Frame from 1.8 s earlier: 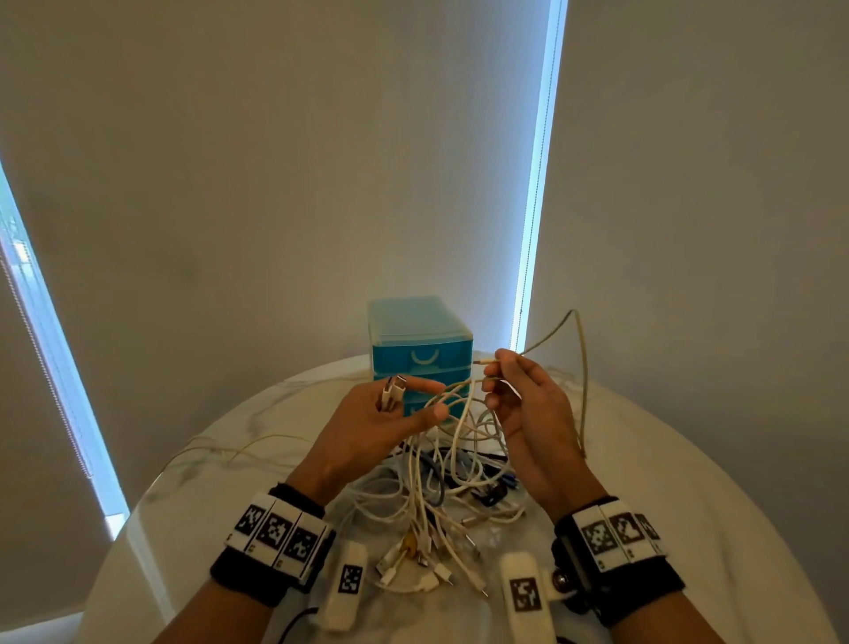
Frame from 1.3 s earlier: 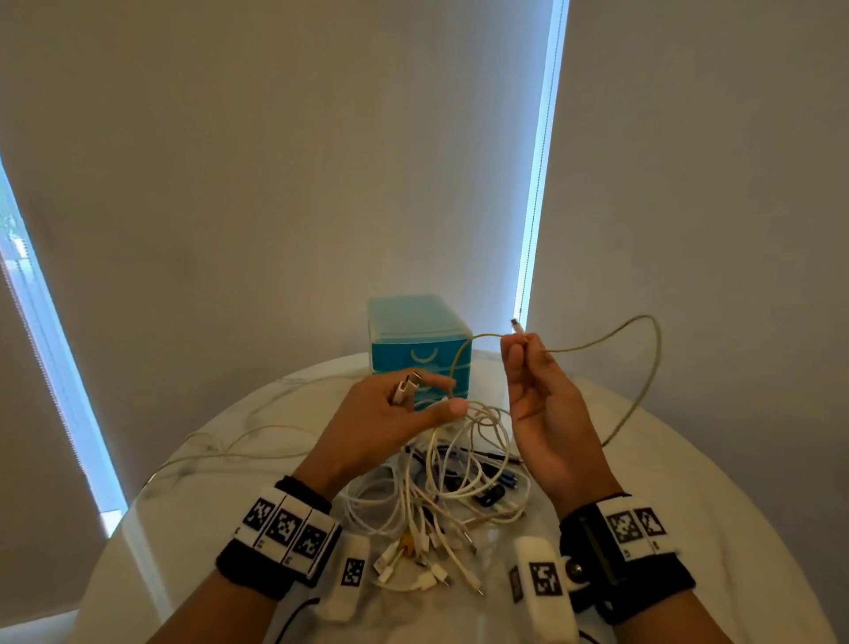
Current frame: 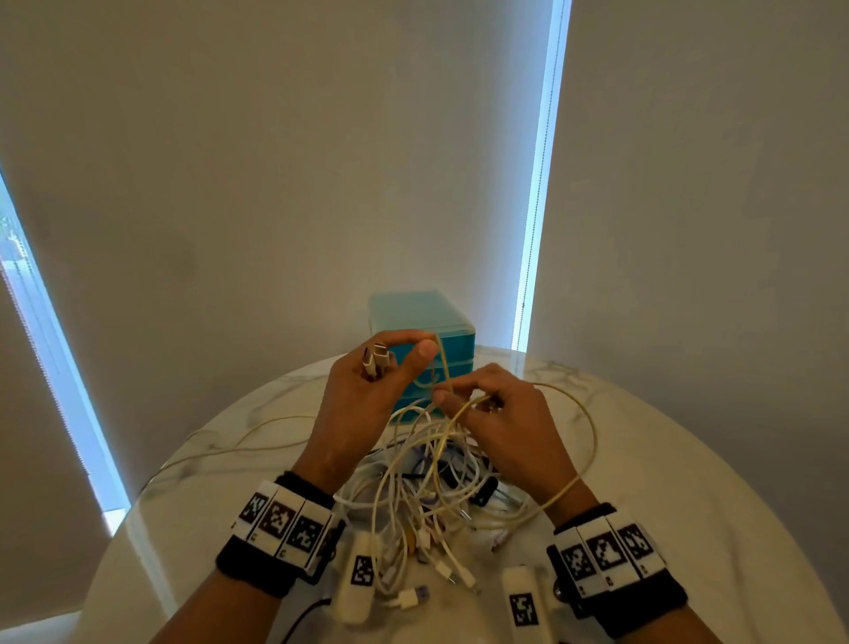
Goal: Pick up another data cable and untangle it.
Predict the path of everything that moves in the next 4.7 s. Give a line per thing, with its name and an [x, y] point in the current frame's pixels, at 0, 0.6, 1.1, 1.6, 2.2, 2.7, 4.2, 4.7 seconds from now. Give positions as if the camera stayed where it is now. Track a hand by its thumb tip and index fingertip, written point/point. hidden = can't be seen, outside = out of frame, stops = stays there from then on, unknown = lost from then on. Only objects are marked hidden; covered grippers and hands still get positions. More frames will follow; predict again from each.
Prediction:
beige braided data cable: [550, 388] [588, 315] [568, 305] [516, 326] [522, 339] [541, 326] [604, 376] [549, 382]
bunch of straightened cream USB cables: [375, 360] [366, 372] [407, 380] [390, 379] [379, 376] [402, 386] [410, 395] [399, 387]
tangled pile of cables: [424, 489] [432, 471] [435, 476] [430, 478] [437, 472] [436, 482] [428, 479] [425, 483]
left hand: [425, 348]/[427, 333] [410, 400]/[402, 356] [450, 375]/[452, 378] [445, 384]/[442, 380] [434, 370]/[432, 365] [449, 403]/[443, 371] [442, 402]/[432, 411] [434, 390]/[437, 376]
right hand: [444, 392]/[445, 384] [520, 355]/[517, 349] [504, 346]/[492, 341] [442, 408]/[466, 365] [503, 405]/[471, 375] [478, 374]/[479, 362] [537, 358]/[550, 345] [474, 410]/[458, 415]

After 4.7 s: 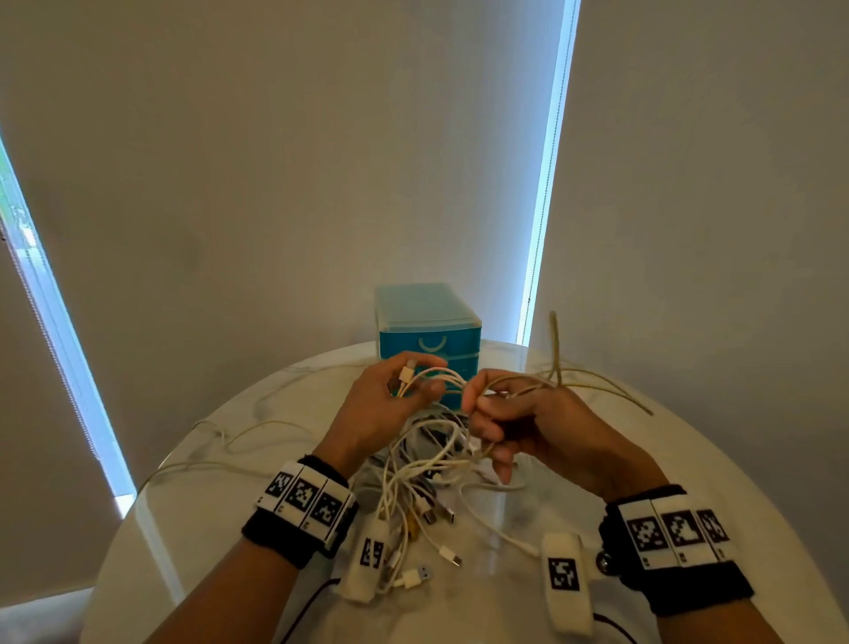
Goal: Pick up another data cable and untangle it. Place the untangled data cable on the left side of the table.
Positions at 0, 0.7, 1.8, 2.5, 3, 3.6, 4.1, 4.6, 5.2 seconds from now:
beige braided data cable: [557, 374] [588, 365] [415, 366] [483, 286] [466, 283] [444, 330] [622, 253] [366, 320] [417, 299]
bunch of straightened cream USB cables: [406, 377] [392, 341] [284, 308] [312, 330] [336, 316] [356, 313] [302, 274] [283, 315] [298, 294]
tangled pile of cables: [431, 471] [439, 476] [423, 482] [389, 487] stops
left hand: [441, 381]/[444, 367] [427, 338]/[430, 337] [313, 283]/[331, 301] [342, 310]/[357, 339] [379, 300]/[395, 326] [397, 295]/[415, 322] [330, 248]/[341, 305] [324, 281]/[335, 318] [318, 294]/[334, 320]
right hand: [481, 401]/[465, 405] [525, 338]/[514, 320] [444, 410]/[469, 406] [501, 271]/[512, 279] [474, 269]/[479, 278] [409, 348]/[426, 348] [610, 270]/[601, 250] [353, 316]/[349, 325] [438, 280]/[423, 297]

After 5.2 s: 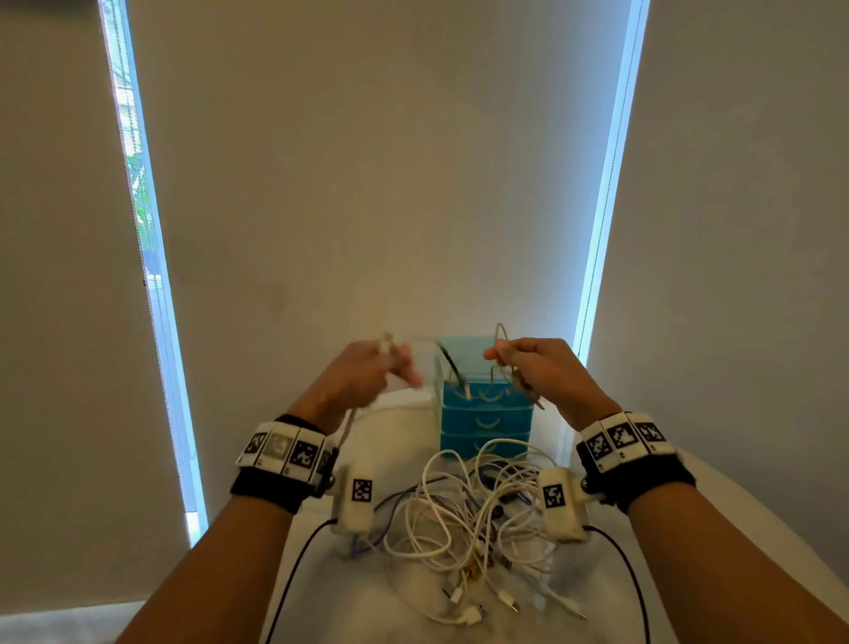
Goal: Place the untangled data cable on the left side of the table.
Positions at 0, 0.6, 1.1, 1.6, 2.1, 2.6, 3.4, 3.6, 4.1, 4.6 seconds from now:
beige braided data cable: [484, 356] [424, 379] [416, 377] [364, 362] [301, 444] stops
bunch of straightened cream USB cables: [386, 347] [387, 347] [390, 347] [327, 353] [417, 392] [440, 439] [453, 430] [447, 429] [445, 433] [451, 421]
left hand: [402, 347]/[414, 370] [417, 328]/[415, 354] [398, 332]/[418, 353] [341, 339]/[340, 348] [386, 346]/[436, 398] [432, 355]/[459, 424] [450, 419]/[463, 427] [440, 416]/[454, 423] [459, 411]/[477, 401] [451, 409]/[469, 392]
right hand: [504, 340]/[489, 354] [453, 369]/[441, 394] [460, 372]/[466, 378] [435, 382]/[427, 395] [465, 407]/[448, 410] [451, 433]/[454, 413] [454, 432]/[459, 423] [460, 425]/[464, 417] [466, 418]/[465, 409] [465, 416]/[462, 411]

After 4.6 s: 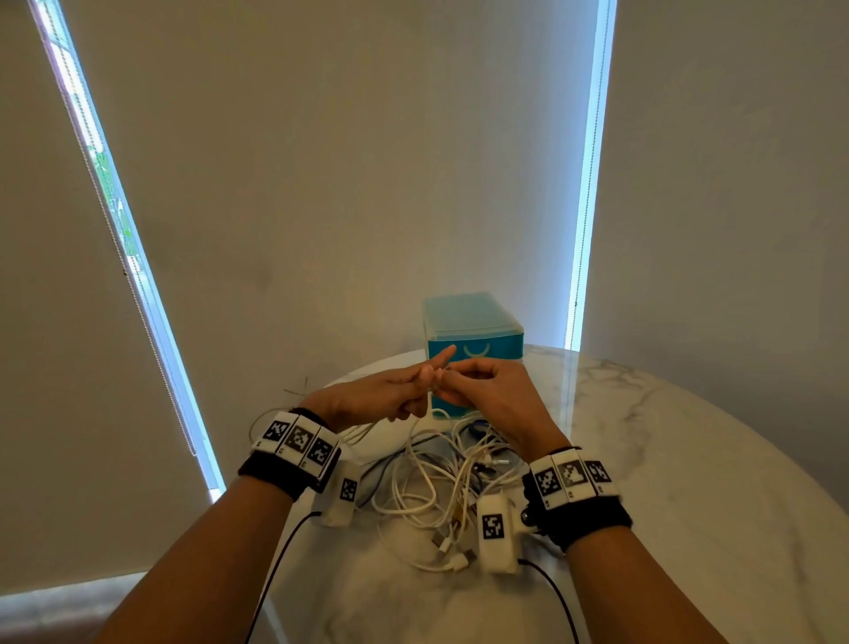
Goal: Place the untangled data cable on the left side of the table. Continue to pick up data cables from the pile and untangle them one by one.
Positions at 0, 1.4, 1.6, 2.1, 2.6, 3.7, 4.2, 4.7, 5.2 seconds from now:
beige braided data cable: [275, 410] outside hidden hidden hidden hidden hidden hidden hidden
bunch of straightened cream USB cables: [432, 378] [384, 303] [384, 341] [404, 337] [440, 371] [433, 380] [458, 397] [438, 375] [363, 361]
tangled pile of cables: [442, 478] [442, 478] [442, 478] [442, 478] [473, 469] [477, 465] [491, 469] [472, 470] [474, 465]
white data cable with tag: hidden hidden hidden hidden hidden [478, 362] [506, 381] [473, 405] [436, 394]
left hand: [431, 366]/[450, 349] [248, 410]/[225, 391] [247, 437]/[247, 411] [399, 302]/[404, 364] [439, 347]/[450, 393] [463, 372]/[475, 376] [493, 400]/[498, 401] [466, 367]/[475, 383] [378, 338]/[397, 345]
right hand: [444, 372]/[443, 368] [384, 285]/[389, 284] [380, 327]/[387, 325] [401, 343]/[405, 342] [491, 421]/[497, 416] [512, 375]/[501, 377] [522, 373]/[521, 369] [482, 391]/[473, 393] [509, 415]/[493, 404]

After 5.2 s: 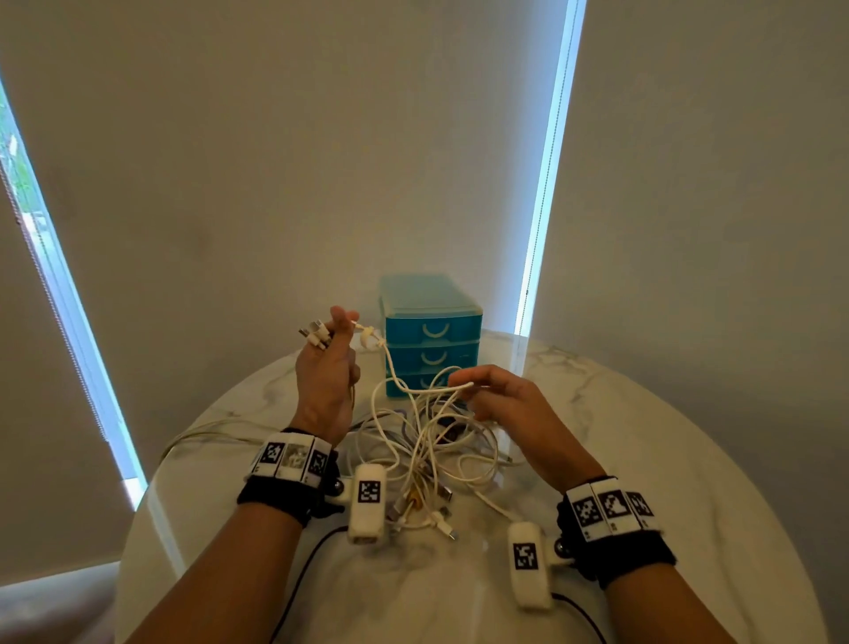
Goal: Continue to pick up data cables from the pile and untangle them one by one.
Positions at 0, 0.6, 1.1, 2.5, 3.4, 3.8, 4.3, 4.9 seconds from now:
bunch of straightened cream USB cables: [317, 335] [415, 359] [373, 344] [384, 346] [383, 358] [383, 352] [380, 353] [401, 369]
tangled pile of cables: [431, 445] [447, 438] [430, 442] [435, 432] [453, 423] [443, 437] [451, 426] [432, 441]
white data cable with tag: [395, 372] [492, 335] [434, 344] [453, 350] [509, 314] [458, 385] [484, 306] [544, 381]
left hand: [335, 311]/[355, 320] [465, 365]/[459, 355] [419, 330]/[421, 334] [426, 346]/[419, 355] [422, 361]/[422, 355] [421, 347]/[421, 348] [417, 351]/[415, 353] [444, 381]/[426, 383]
right hand: [469, 395]/[454, 383] [499, 339]/[509, 332] [464, 357]/[447, 363] [463, 370]/[465, 361] [540, 335]/[529, 316] [493, 396]/[475, 421] [526, 327]/[507, 327] [446, 368]/[442, 345]

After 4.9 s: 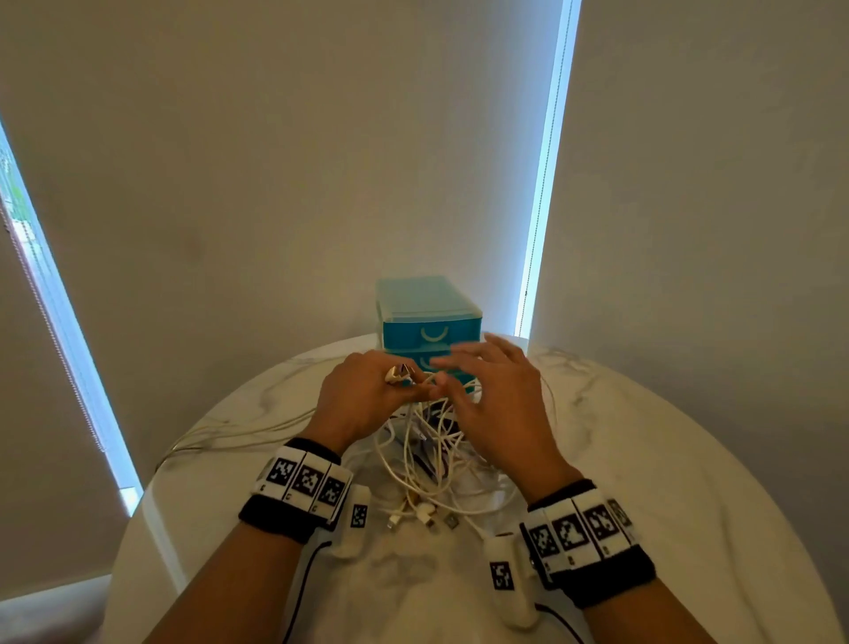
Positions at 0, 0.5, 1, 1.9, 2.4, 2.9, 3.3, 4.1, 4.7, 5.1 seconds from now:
bunch of straightened cream USB cables: [399, 374] [396, 379] [393, 372] [382, 342] [382, 342] [319, 318] [347, 316] [265, 243] [332, 244] [333, 259]
tangled pile of cables: [431, 451] [446, 457] [422, 459] [402, 445] [402, 445] [402, 445] [402, 445] [420, 437] [440, 409] [430, 419]
white data cable with tag: [547, 385] [487, 348] [443, 380] [423, 360] [416, 367] [460, 341] [391, 315] [379, 306] [427, 262] [412, 250]
left hand: [443, 386]/[425, 388] [442, 385]/[436, 388] [430, 377]/[427, 376] [382, 329]/[409, 338] [370, 314]/[403, 335] [332, 294]/[347, 327] [369, 302]/[390, 317] [277, 230]/[292, 233] [365, 209]/[374, 264] [371, 226]/[383, 272]
right hand: [445, 374]/[440, 349] [520, 341]/[514, 334] [459, 363]/[453, 366] [435, 366]/[438, 356] [425, 377]/[424, 366] [473, 356]/[472, 347] [410, 327]/[413, 324] [407, 369]/[399, 393] [462, 269]/[449, 263] [430, 260]/[438, 249]

